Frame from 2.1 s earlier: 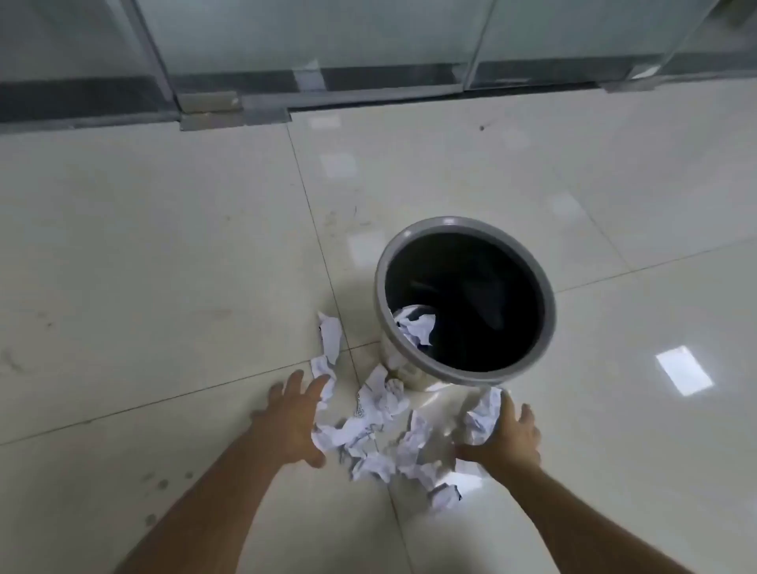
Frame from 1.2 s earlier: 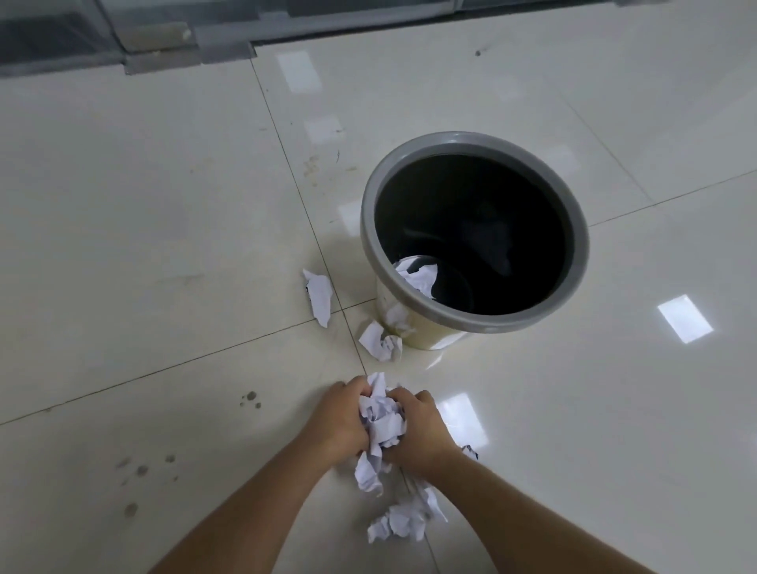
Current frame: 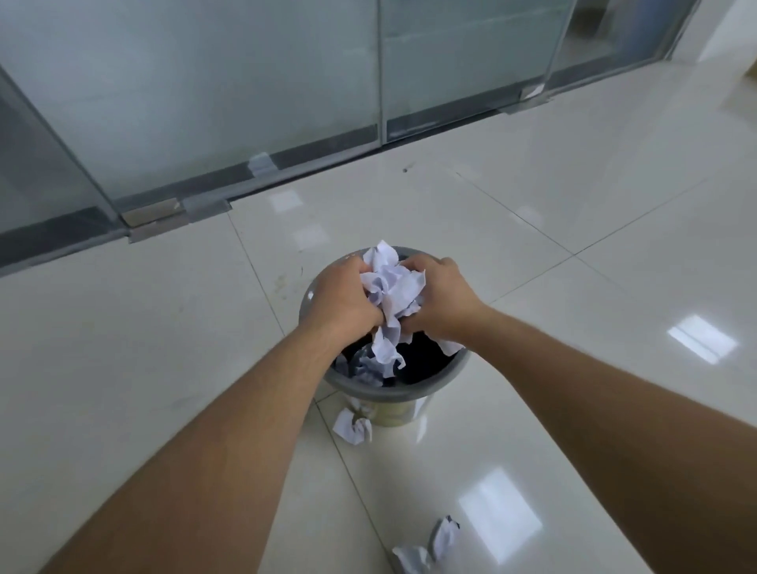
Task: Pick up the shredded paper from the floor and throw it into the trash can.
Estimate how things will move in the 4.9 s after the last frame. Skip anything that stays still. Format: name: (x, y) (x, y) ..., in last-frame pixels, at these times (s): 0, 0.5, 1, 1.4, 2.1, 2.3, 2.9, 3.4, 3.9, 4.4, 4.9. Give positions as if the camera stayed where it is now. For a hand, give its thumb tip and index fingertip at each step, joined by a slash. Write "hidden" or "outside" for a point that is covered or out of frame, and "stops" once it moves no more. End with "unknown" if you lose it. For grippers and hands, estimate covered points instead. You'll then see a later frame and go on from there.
bunch of crumpled white paper scraps: (390, 290) (394, 355) stops
long white paper scrap: (292, 398) (292, 398) (292, 398) (287, 385) (271, 386) (266, 386) (247, 387) (363, 338) hidden hidden hidden
crumpled white paper wad: (351, 427) (351, 427) (351, 427) (351, 427) (357, 465) (349, 481) (221, 353) (361, 286) hidden hidden hidden
white paper scrap with dark mark: (445, 536) (445, 536) (445, 536) (431, 544) (405, 557) (405, 518) (402, 397) (400, 293) hidden hidden hidden
folded white paper scrap: (412, 559) (412, 559) (412, 559) (412, 559) outside outside (259, 438) (414, 280) hidden hidden hidden
small crumpled white paper scrap: outside outside outside outside hidden hidden hidden hidden hidden hidden (368, 451)
left hand: (380, 310)/(377, 287) (376, 351)/(353, 277) (286, 399)/(267, 361) (343, 430)/(320, 375) (333, 469)/(339, 460) (323, 489)/(330, 479) (233, 365)/(232, 368) (364, 308)/(351, 303) (348, 330)/(336, 291) (347, 333)/(335, 305) (357, 332)/(345, 305)
right hand: (393, 325)/(396, 271) (406, 326)/(395, 266) (305, 563)/(300, 515) (369, 564)/(431, 494) outside/(369, 572) outside/(380, 569) (271, 451)/(253, 443) (408, 304)/(417, 280) (310, 386)/(323, 386) outside (367, 464)/(358, 445)

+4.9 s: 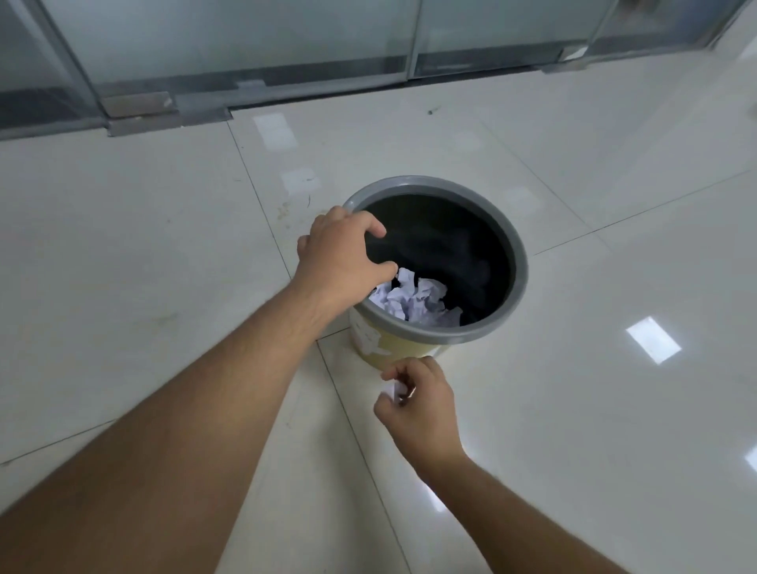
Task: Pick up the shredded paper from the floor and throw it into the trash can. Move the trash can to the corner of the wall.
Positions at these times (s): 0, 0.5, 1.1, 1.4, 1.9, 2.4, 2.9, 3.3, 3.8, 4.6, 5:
yellow trash can with gray rim: (433, 270) (433, 270) (433, 270) (426, 269) outside hidden hidden hidden hidden hidden hidden
small crumpled white paper scrap: (394, 389) (425, 219) hidden hidden hidden hidden hidden hidden hidden hidden hidden
left hand: (397, 260)/(384, 229) (401, 211)/(388, 185) (366, 206)/(346, 182) (352, 249)/(343, 230) outside unknown
right hand: (385, 403)/(380, 382) (408, 222)/(413, 193) (493, 244)/(514, 203) (511, 285)/(510, 245) (712, 16)/outside unknown

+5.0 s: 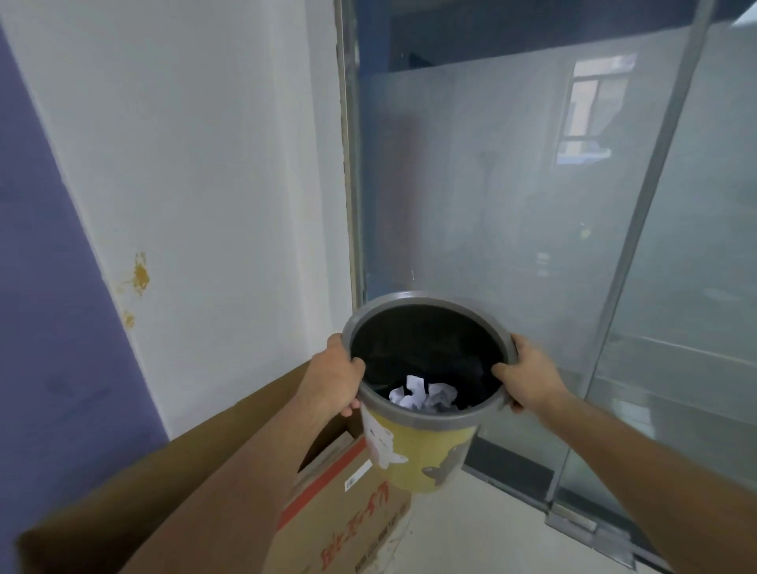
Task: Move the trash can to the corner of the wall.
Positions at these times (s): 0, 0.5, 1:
yellow trash can with gray rim: (427, 386) (431, 359) (457, 425)
left hand: (363, 355)/(356, 342) (379, 330)/(373, 321) (408, 415)/(396, 397)
right hand: (493, 365)/(501, 339) (497, 351)/(505, 328) (512, 436)/(526, 411)

